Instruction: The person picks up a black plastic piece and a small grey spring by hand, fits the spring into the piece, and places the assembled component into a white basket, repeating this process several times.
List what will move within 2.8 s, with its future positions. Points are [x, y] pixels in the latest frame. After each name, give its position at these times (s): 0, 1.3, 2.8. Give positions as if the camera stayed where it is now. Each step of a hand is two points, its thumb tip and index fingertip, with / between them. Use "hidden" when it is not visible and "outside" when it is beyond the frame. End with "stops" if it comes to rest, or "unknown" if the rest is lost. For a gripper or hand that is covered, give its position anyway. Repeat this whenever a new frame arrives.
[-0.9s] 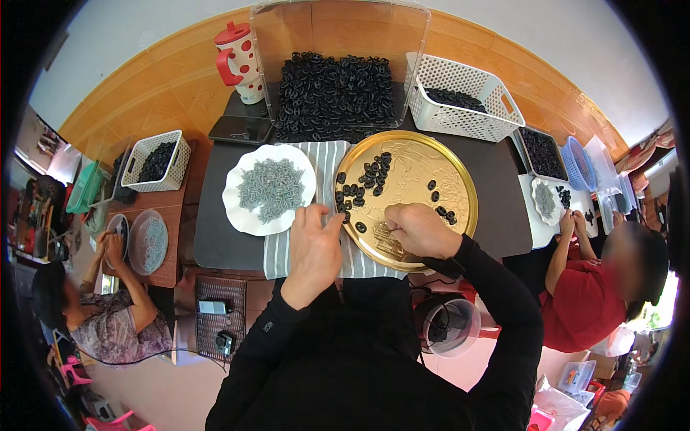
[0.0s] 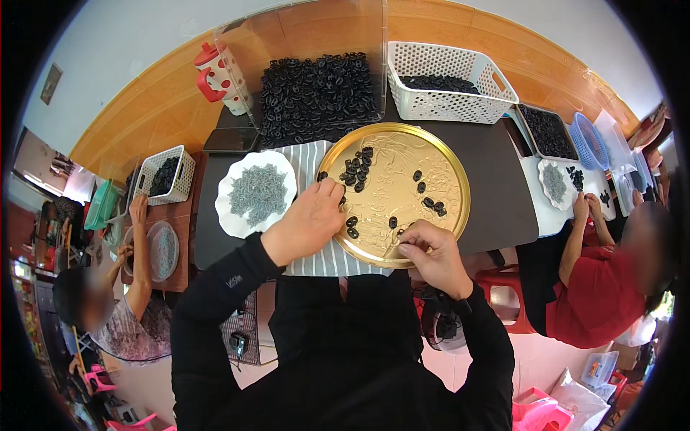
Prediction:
small grey spring: [398, 244] [355, 251] [364, 249]
left hand: [333, 219]/[332, 216] [348, 253]/[350, 238] [356, 256]/[358, 240]
right hand: [403, 250]/[402, 244] [360, 255]/[357, 247] [370, 246]/[369, 244]

